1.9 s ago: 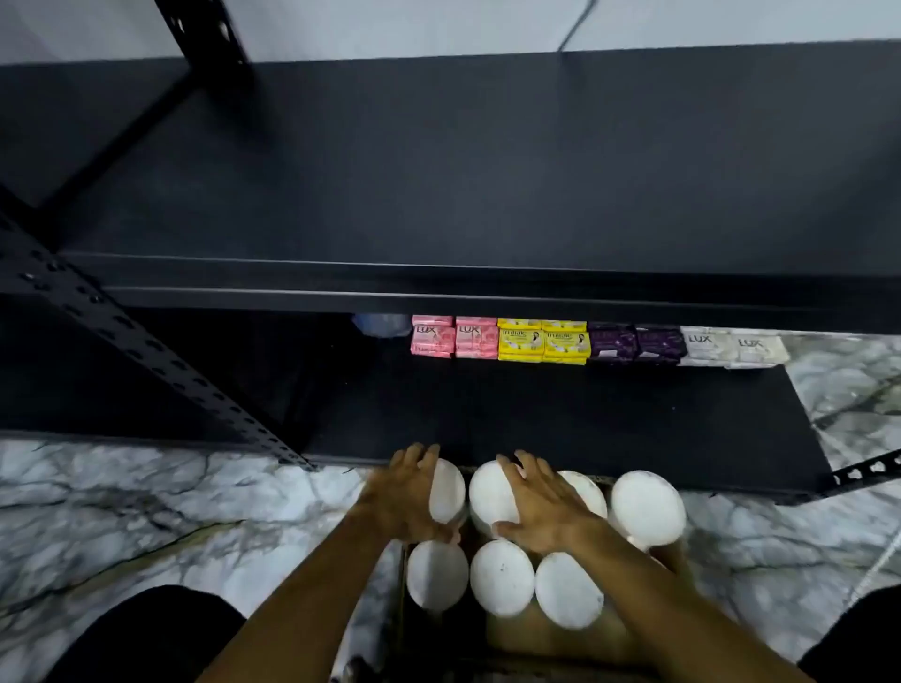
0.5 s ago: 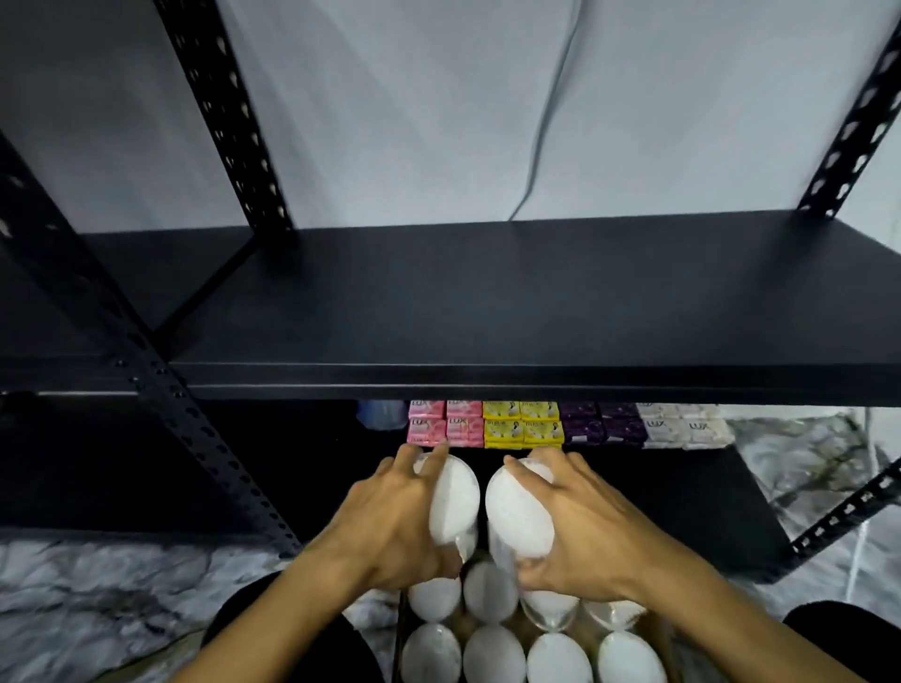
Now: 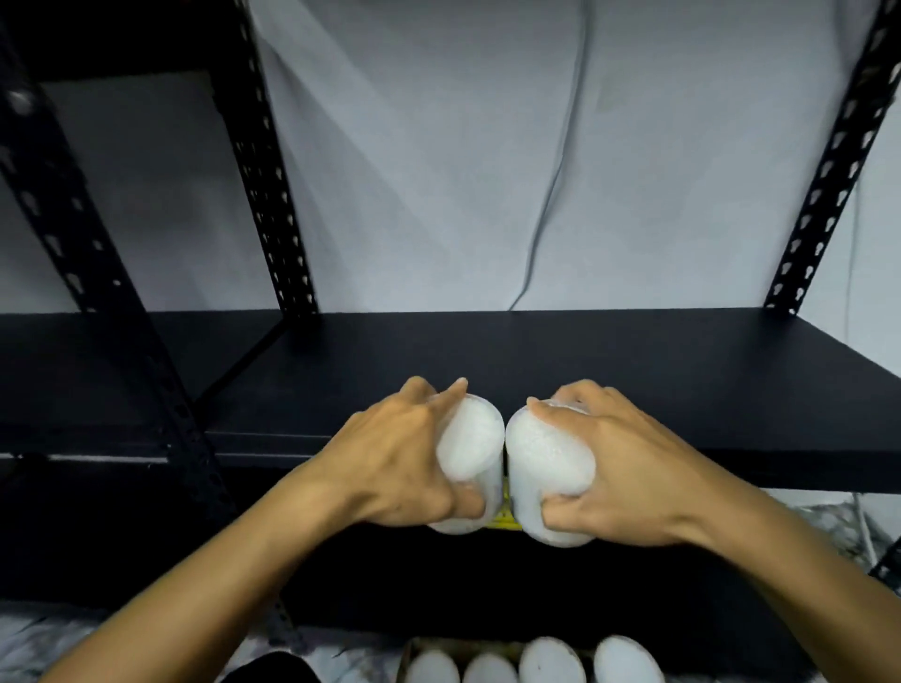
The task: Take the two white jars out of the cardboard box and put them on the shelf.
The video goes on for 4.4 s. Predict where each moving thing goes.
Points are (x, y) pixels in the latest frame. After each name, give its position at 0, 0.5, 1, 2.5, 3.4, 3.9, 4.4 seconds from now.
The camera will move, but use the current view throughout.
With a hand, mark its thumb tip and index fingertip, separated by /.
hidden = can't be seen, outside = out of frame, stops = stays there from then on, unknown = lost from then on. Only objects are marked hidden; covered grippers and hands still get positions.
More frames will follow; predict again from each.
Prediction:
white round jar: (465, 462) (419, 389) (412, 386) (334, 326) (326, 304) stops
white round jar: (550, 469) (501, 393) (481, 386) (391, 322) (376, 303) stops
left hand: (485, 498)/(476, 367) (437, 406)/(424, 327) (433, 401)/(407, 323) (343, 337)/(317, 301) (334, 312)/(310, 280) (336, 312)/(311, 278) (330, 305)/(300, 263)
right hand: (543, 508)/(516, 391) (484, 401)/(483, 331) (459, 391)/(464, 324) (372, 334)/(393, 292) (356, 311)/(375, 278) (357, 310)/(375, 277) (359, 302)/(374, 258)

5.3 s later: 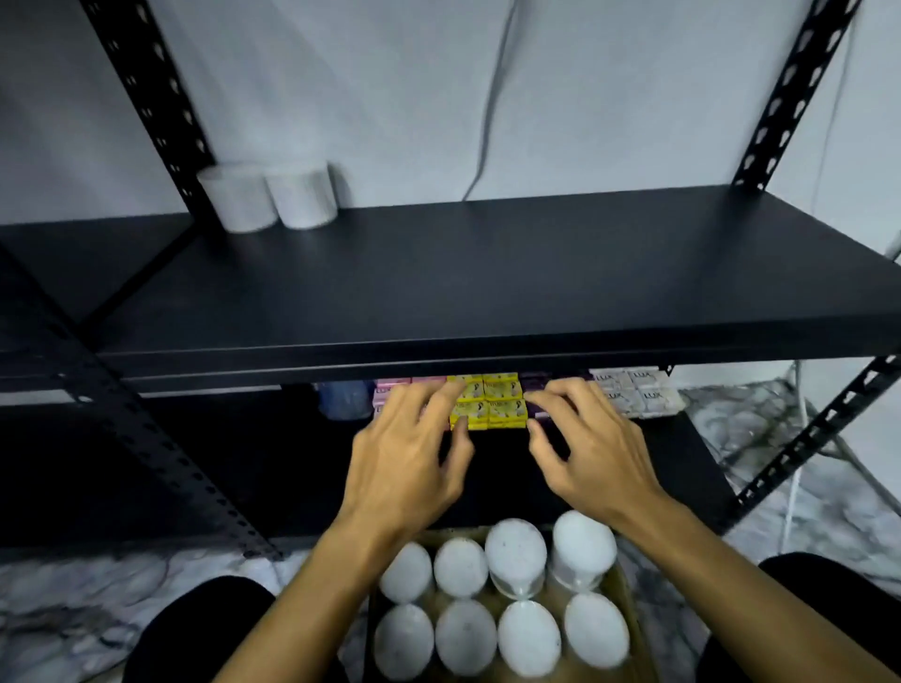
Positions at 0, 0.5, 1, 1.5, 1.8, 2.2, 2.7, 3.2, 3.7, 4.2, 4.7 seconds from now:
white round jar: (515, 556) (521, 544) (517, 547) (516, 543) (506, 528) (462, 477) (364, 378) (321, 257) (339, 271) (336, 273) (346, 236)
white round jar: (583, 549) (581, 538) (580, 543) (575, 539) (568, 524) (544, 467) (489, 356) (432, 247) (429, 260) (428, 260) (424, 228)
left hand: (465, 419)/(462, 379) (546, 571)/(513, 496) (551, 573)/(511, 527) (542, 566)/(509, 520) (530, 554)/(501, 504) (483, 526)/(459, 460) (403, 451)/(370, 348) (356, 285)/(318, 207) (364, 287)/(325, 225) (363, 304)/(303, 230) (366, 257)/(320, 201)
right hand: (532, 421)/(527, 394) (563, 552)/(568, 499) (578, 599)/(585, 542) (561, 557)/(573, 538) (560, 558)/(566, 514) (537, 517)/(541, 459) (472, 423)/(480, 340) (414, 275)/(438, 208) (409, 276)/(433, 220) (412, 298)/(453, 214) (410, 252)/(438, 195)

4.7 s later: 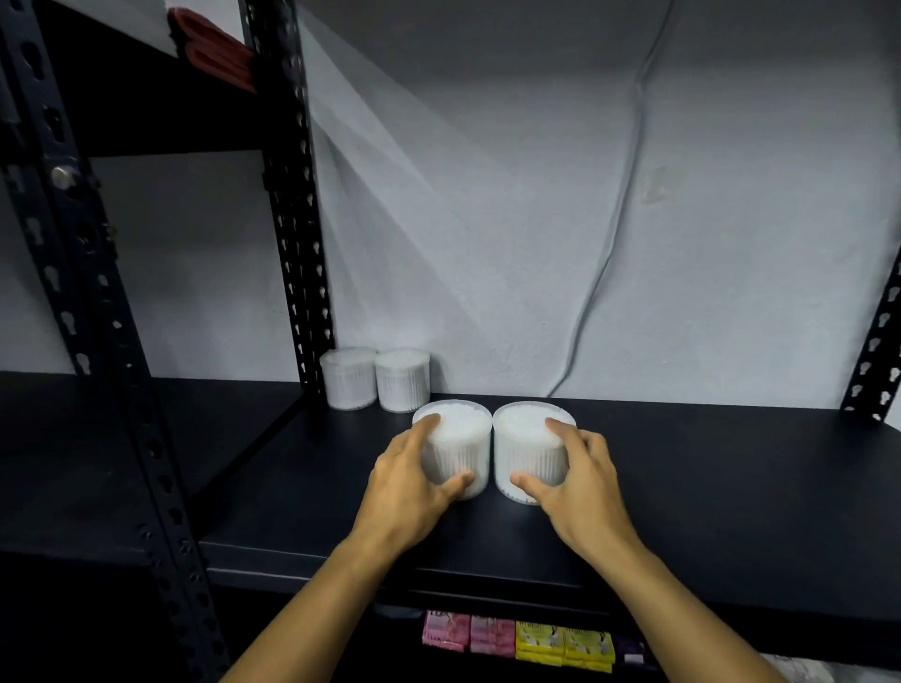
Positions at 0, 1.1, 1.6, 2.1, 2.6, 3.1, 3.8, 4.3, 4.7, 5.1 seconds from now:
white round jar: (453, 448) (458, 386) (457, 383) stops
white round jar: (532, 451) (518, 389) (516, 386) stops
left hand: (472, 473)/(434, 411) (475, 393)/(444, 359) (475, 391)/(446, 363) (468, 393)/(435, 351) (482, 514)/(463, 462) outside outside outside outside outside
right hand: (516, 473)/(546, 418) (503, 398)/(527, 359) (501, 395)/(526, 357) (512, 396)/(534, 347) (529, 521)/(538, 479) outside outside outside outside outside

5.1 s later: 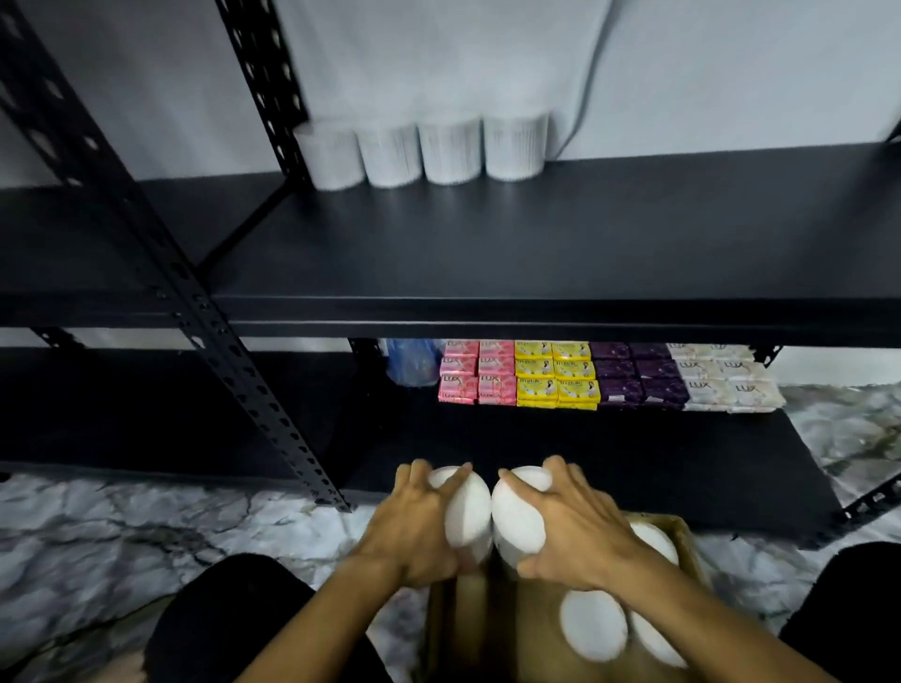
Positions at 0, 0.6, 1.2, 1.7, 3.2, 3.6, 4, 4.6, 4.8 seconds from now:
white round jar: (459, 511) (424, 401) (378, 232) (399, 236) (445, 173) (445, 171) (445, 174) stops
white round jar: (524, 514) (528, 397) (484, 234) (490, 230) (515, 169) stops
left hand: (483, 559)/(469, 454) (450, 447)/(438, 345) (400, 253)/(385, 169) (416, 246)/(401, 178) (454, 177)/(413, 136) (455, 173)/(415, 133) (456, 173)/(414, 130) (438, 178)/(398, 131) (471, 193)/(445, 149)
right hand: (514, 558)/(497, 461) (516, 440)/(511, 346) (464, 257)/(471, 185) (471, 241)/(484, 177) (505, 180)/(532, 130) (507, 177)/(535, 125) (506, 175)/(534, 121) (525, 179)/(555, 108) (546, 192)/(567, 149)

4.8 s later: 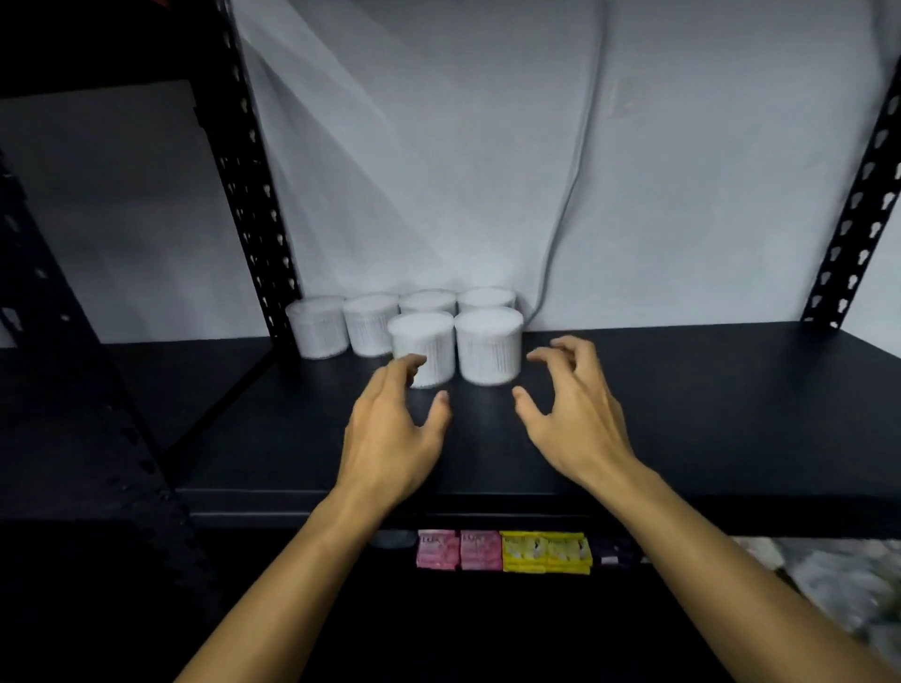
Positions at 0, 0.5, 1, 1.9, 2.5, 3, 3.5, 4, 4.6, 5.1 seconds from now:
white round jar: hidden outside outside outside outside (472, 633) (359, 508) (291, 441) (282, 429) (267, 396)
white round jar: hidden outside outside outside outside (579, 624) (489, 498) (382, 427) (374, 419) (349, 387)
left hand: (446, 390)/(422, 350) (586, 643)/(577, 600) outside outside outside outside/(457, 569) (378, 542)/(353, 441) (310, 440)/(280, 394) (305, 436)/(244, 366) (278, 409)/(234, 368)
right hand: (516, 385)/(531, 348) (633, 682)/(621, 659) outside outside outside outside/(554, 569) (458, 539)/(468, 430) (346, 438)/(374, 373) (346, 445)/(382, 353) (329, 407)/(351, 356)

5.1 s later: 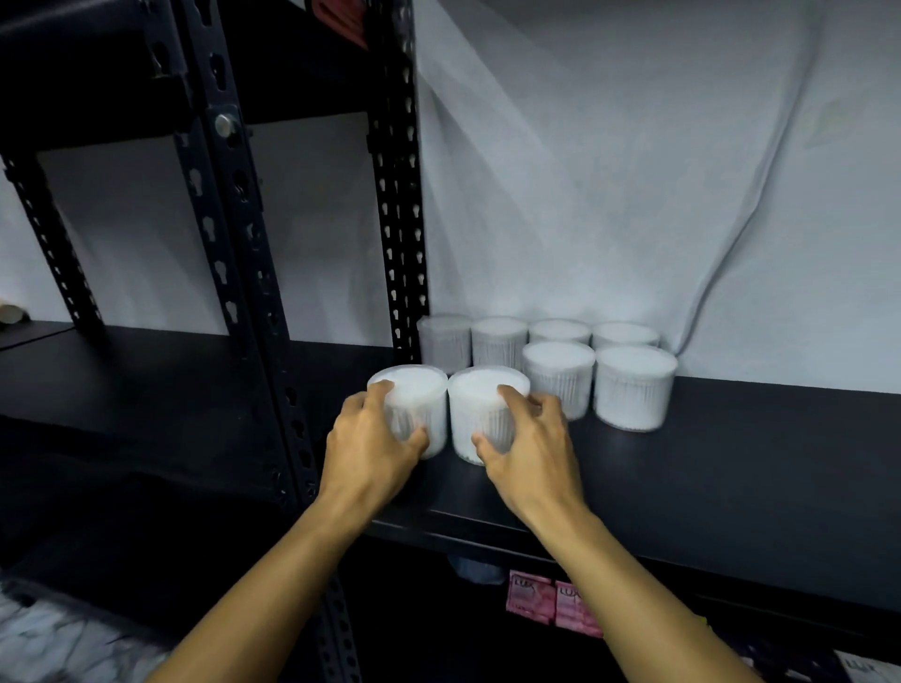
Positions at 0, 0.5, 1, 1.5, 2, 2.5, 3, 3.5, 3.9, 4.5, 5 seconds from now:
white round jar: (410, 411) (419, 374) stops
white round jar: (487, 414) (482, 381) stops
left hand: (425, 426)/(387, 380) (427, 384)/(399, 349) (436, 376)/(409, 342) (435, 377)/(402, 336) (518, 396)/(492, 345) (712, 640)/(711, 596) outside outside outside outside outside
right hand: (475, 432)/(500, 383) (472, 396)/(484, 357) (485, 391)/(494, 353) (492, 400)/(495, 337) (541, 428)/(553, 373) outside/(780, 663) outside outside outside outside outside

